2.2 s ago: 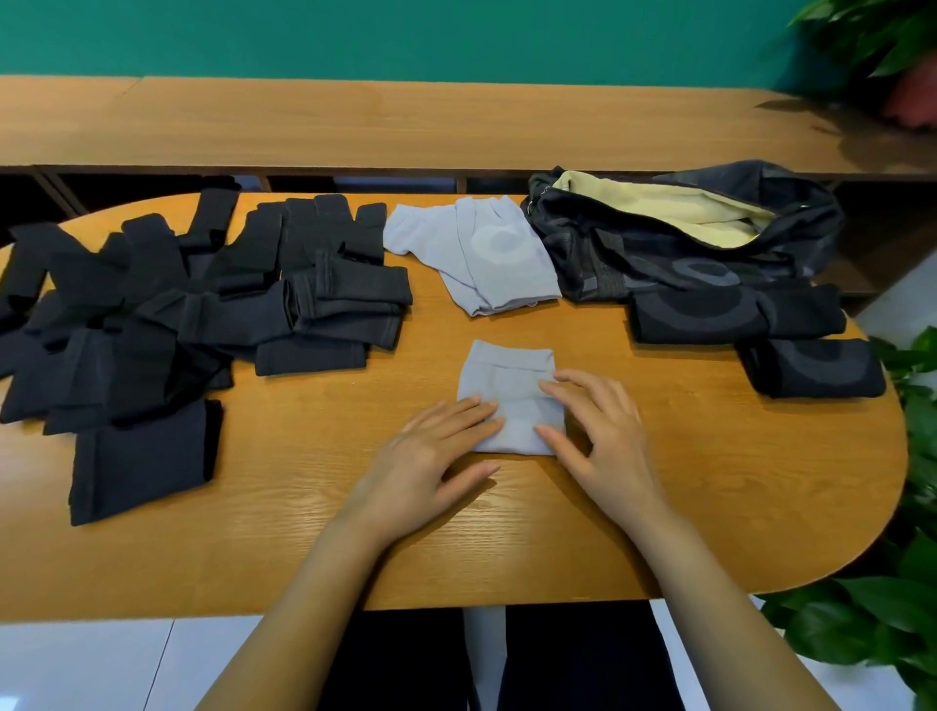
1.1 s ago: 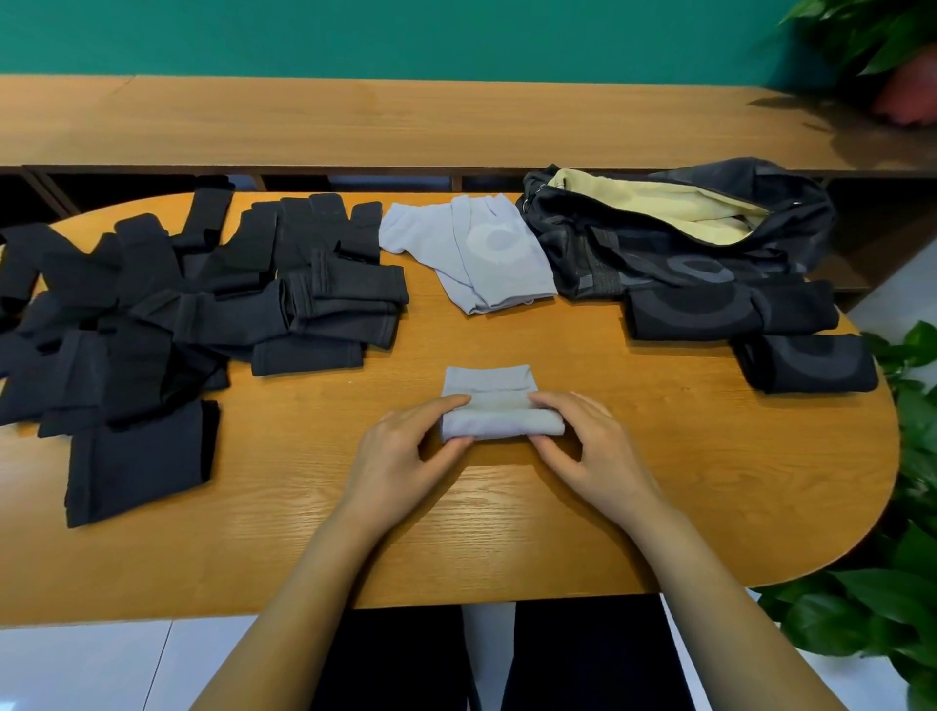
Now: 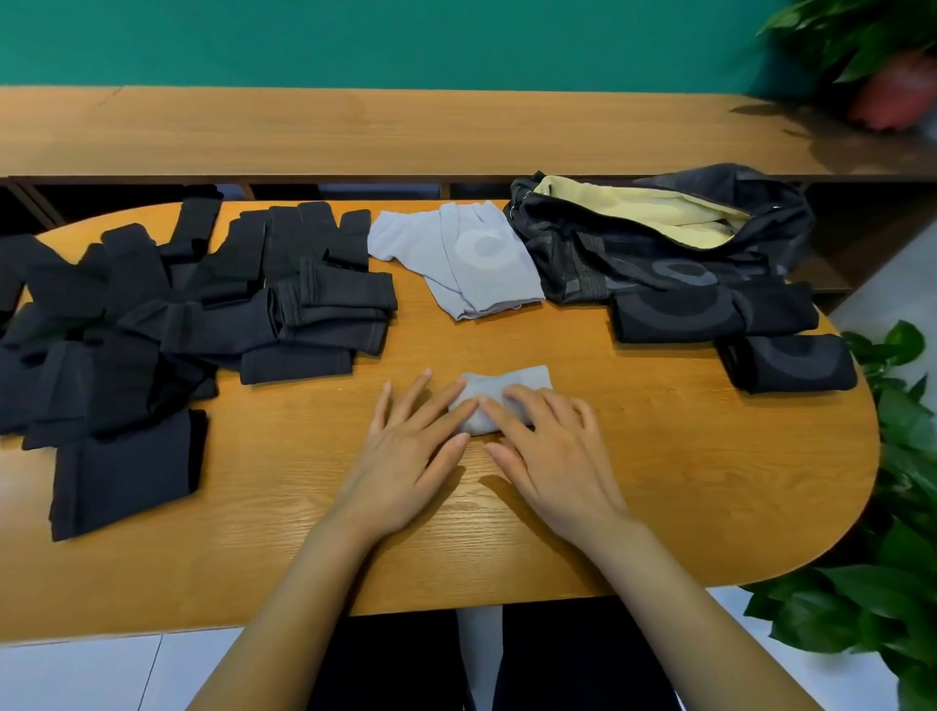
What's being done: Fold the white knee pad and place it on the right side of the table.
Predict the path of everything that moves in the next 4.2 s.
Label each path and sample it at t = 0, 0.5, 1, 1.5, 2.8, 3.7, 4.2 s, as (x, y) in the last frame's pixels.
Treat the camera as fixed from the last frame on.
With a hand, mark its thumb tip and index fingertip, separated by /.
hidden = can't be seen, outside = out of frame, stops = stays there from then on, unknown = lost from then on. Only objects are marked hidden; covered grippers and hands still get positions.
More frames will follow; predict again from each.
light gray knee pad with ring: (501, 400) (640, 382) (693, 362) (683, 366) stops
light gray knee pad with ring: (488, 259) (488, 259) (488, 259) (484, 254) (489, 370) (486, 400) (485, 402)
left hand: (465, 431)/(478, 391) (452, 421)/(460, 391) (441, 413)/(450, 390) (426, 403)/(437, 387) (457, 437)/(461, 416) (454, 433)/(449, 422) (462, 449)/(471, 426)
right hand: (490, 438)/(492, 401) (618, 399)/(632, 392) (610, 382)/(624, 354) (488, 322)/(495, 303) (520, 445)/(509, 417) (524, 432)/(542, 444) (518, 437)/(527, 407)

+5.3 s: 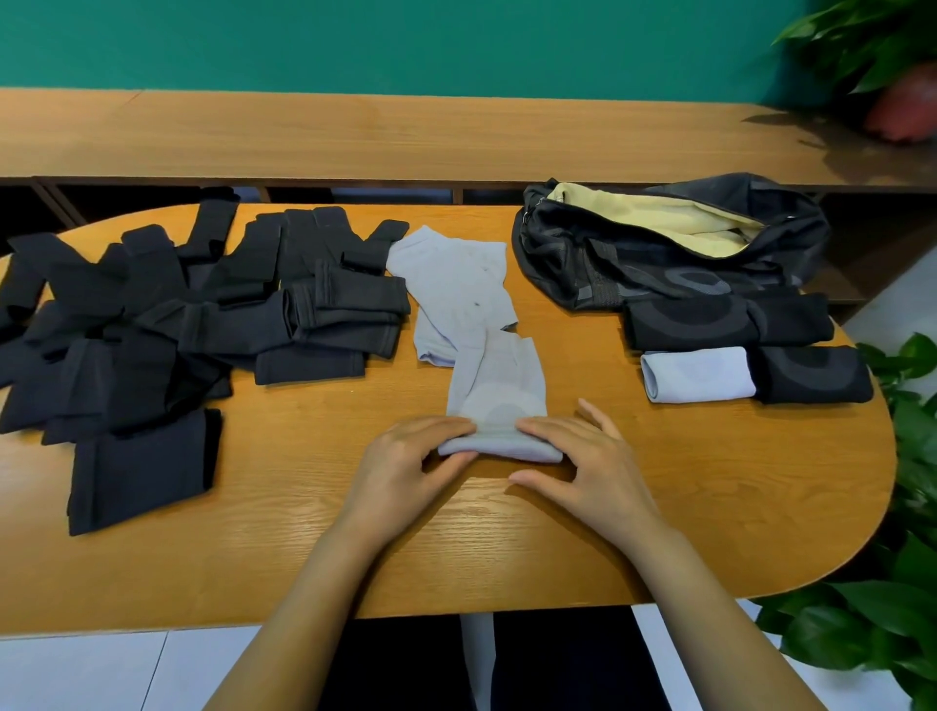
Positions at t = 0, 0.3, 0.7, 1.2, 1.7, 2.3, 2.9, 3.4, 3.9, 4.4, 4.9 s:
light gray knee pad with ring: (498, 402) (500, 402) (500, 420) (501, 420) (499, 420) (501, 419) (513, 437) (517, 424) (514, 419) (671, 359) (695, 369)
left hand: (474, 453)/(474, 422) (466, 444)/(465, 400) (459, 444)/(453, 384) (479, 456)/(484, 428) (489, 474)/(482, 425) (478, 458)/(473, 405) (467, 439)/(453, 377) (482, 450)/(495, 416) (475, 439)/(488, 405) (470, 434)/(481, 403) (471, 432)/(477, 406)
right hand: (513, 466)/(517, 416) (528, 442)/(531, 406) (536, 435)/(541, 408) (530, 438)/(531, 397) (509, 469)/(505, 414) (526, 449)/(521, 414) (543, 429)/(566, 372) (539, 431)/(538, 391) (517, 450)/(519, 399) (702, 381)/(697, 338) (672, 391)/(680, 347)

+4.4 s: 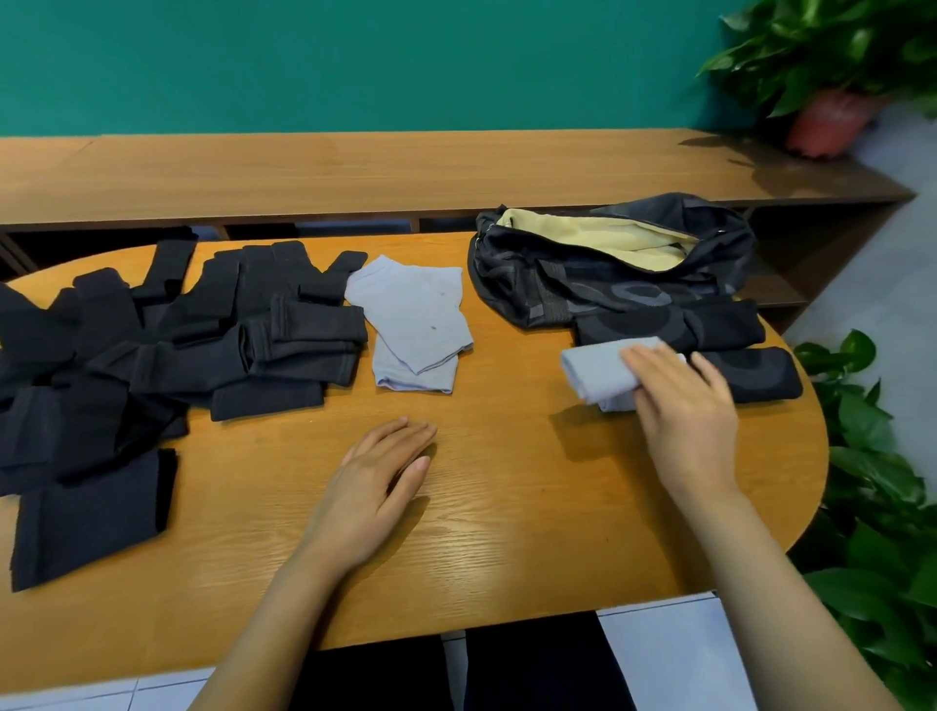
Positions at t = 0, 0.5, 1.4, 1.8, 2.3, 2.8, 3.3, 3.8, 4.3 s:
light gray knee pad with ring: (621, 403) (629, 402) (640, 401) (639, 395) (603, 399) stops
light gray knee pad with ring: (613, 369) (638, 377) (638, 380) (650, 351) (651, 381) (668, 380) stops
plain light gray knee pad: (410, 314) (410, 314) (410, 314) (410, 314) (410, 314) (410, 314) (414, 315) (420, 346) (413, 395)
plain light gray knee pad: (403, 375) (403, 375) (403, 375) (403, 375) (403, 375) (403, 375) (403, 375) (434, 283) (432, 312)
left hand: (423, 455)/(436, 424) (423, 453)/(433, 427) (621, 405)/(600, 345) (614, 418)/(590, 349) (569, 407)/(542, 346) (434, 388)/(431, 358) (399, 405)/(400, 390) (409, 414)/(405, 389) (384, 467)/(394, 453)
right hand: (642, 388)/(634, 348) (618, 399)/(624, 357) (638, 398)/(626, 360) (655, 370)/(638, 336) (608, 410)/(607, 383) (539, 393)/(537, 365) (427, 379)/(430, 364) (441, 427)/(442, 407) (428, 492)/(438, 452)

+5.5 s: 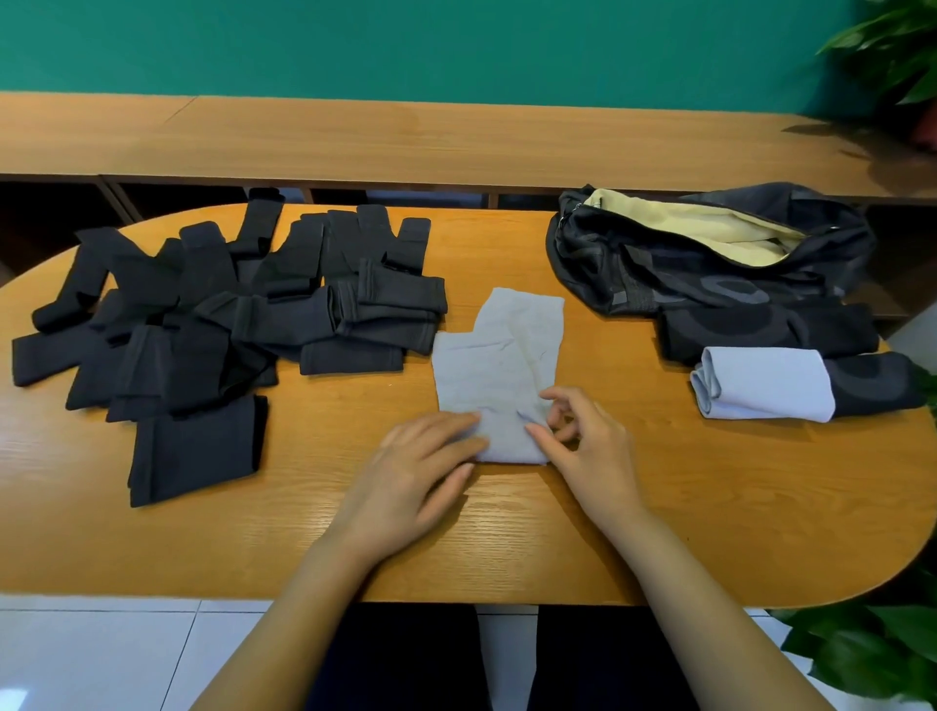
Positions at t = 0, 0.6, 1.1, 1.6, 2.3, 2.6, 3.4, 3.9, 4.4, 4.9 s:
plain light gray knee pad: (488, 399) (500, 397) (480, 402) (484, 397) (490, 399) (487, 401) (500, 432) (496, 429) (495, 428) (498, 436)
plain light gray knee pad: (527, 334) (546, 346) (578, 346) (588, 358) stops
left hand: (468, 462)/(481, 437) (469, 454)/(483, 447) (463, 456)/(467, 458) (474, 472)/(473, 433) (468, 464)/(469, 427) (454, 443)/(456, 413) (473, 471)/(482, 443) (483, 483)/(476, 433) (474, 467)/(469, 427) (463, 456)/(455, 395)
right hand: (527, 425)/(538, 396) (573, 374)/(573, 373) (579, 397)/(585, 377) (505, 472)/(496, 416) (530, 450)/(520, 420) (533, 451)/(523, 411) (537, 431)/(540, 379) (507, 471)/(501, 424) (513, 464)/(513, 418) (528, 453)/(532, 393)

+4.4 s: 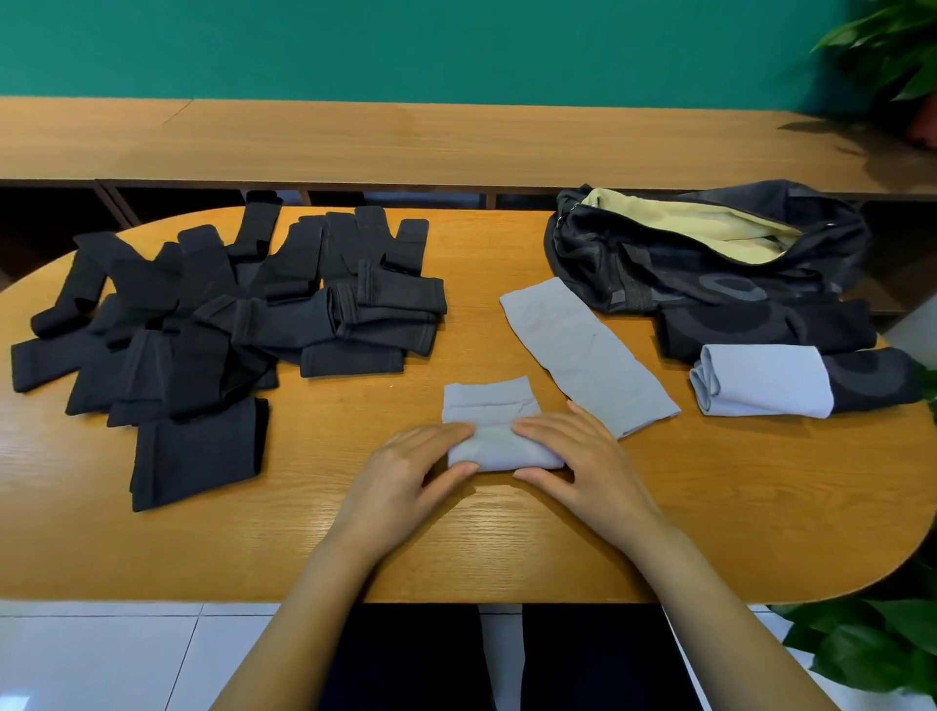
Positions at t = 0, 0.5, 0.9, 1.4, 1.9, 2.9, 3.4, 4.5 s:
plain light gray knee pad: (496, 428) (499, 436) (507, 438) (498, 435) (510, 437) (615, 397) (643, 387) (647, 383)
plain light gray knee pad: (589, 358) (589, 358) (589, 358) (589, 358) (589, 358) (516, 336) (500, 348) (500, 376)
left hand: (476, 468)/(470, 427) (464, 457)/(456, 396) (477, 464)/(486, 417) (475, 457)/(489, 409) (464, 435)/(486, 417) (530, 387)/(537, 365) (495, 417)/(496, 401) (487, 454)/(483, 429)
right hand: (515, 464)/(514, 417) (530, 453)/(532, 393) (539, 436)/(531, 394) (518, 453)/(503, 418) (532, 439)/(518, 423) (610, 420)/(623, 403) (598, 411)/(607, 395) (536, 436)/(528, 421)

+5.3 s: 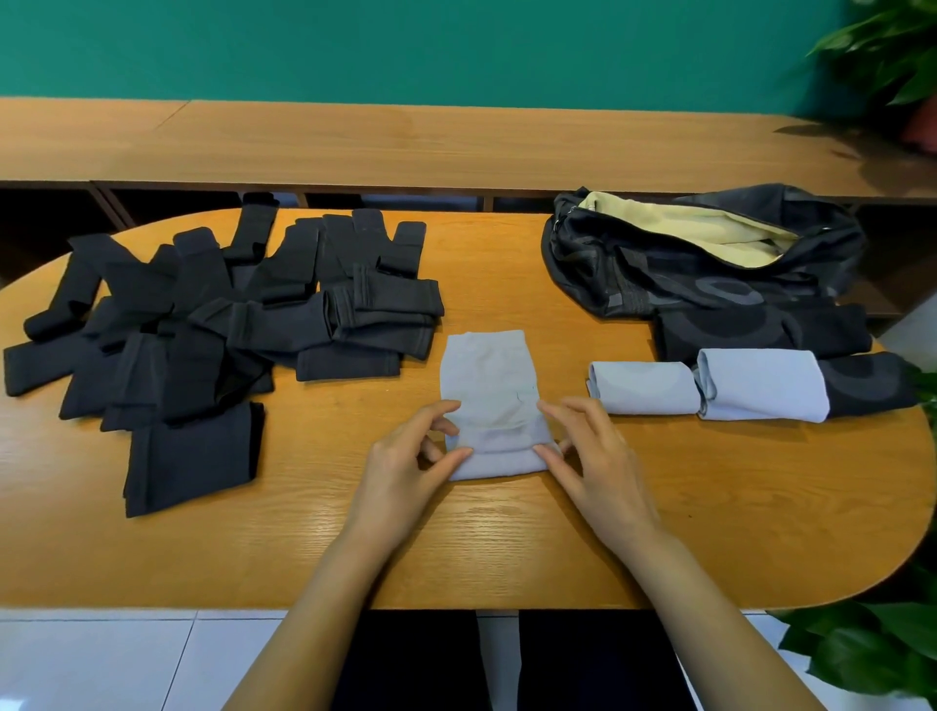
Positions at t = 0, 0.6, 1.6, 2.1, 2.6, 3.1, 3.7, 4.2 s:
plain light gray knee pad: (492, 406) (490, 403) (498, 404) (497, 415) (488, 418) (486, 421) (497, 426) (498, 427)
left hand: (466, 452)/(462, 403) (497, 484)/(484, 432) (479, 454)/(481, 431) (472, 447)/(469, 407) (466, 445)/(466, 425) (457, 438)/(464, 407) (498, 477)/(488, 421) (488, 458)/(475, 411)
right hand: (536, 445)/(538, 400) (511, 463)/(501, 422) (520, 458)/(515, 422) (534, 445)/(537, 426) (525, 456)/(507, 419) (509, 472)/(494, 427) (508, 474)/(505, 428) (513, 463)/(518, 420)

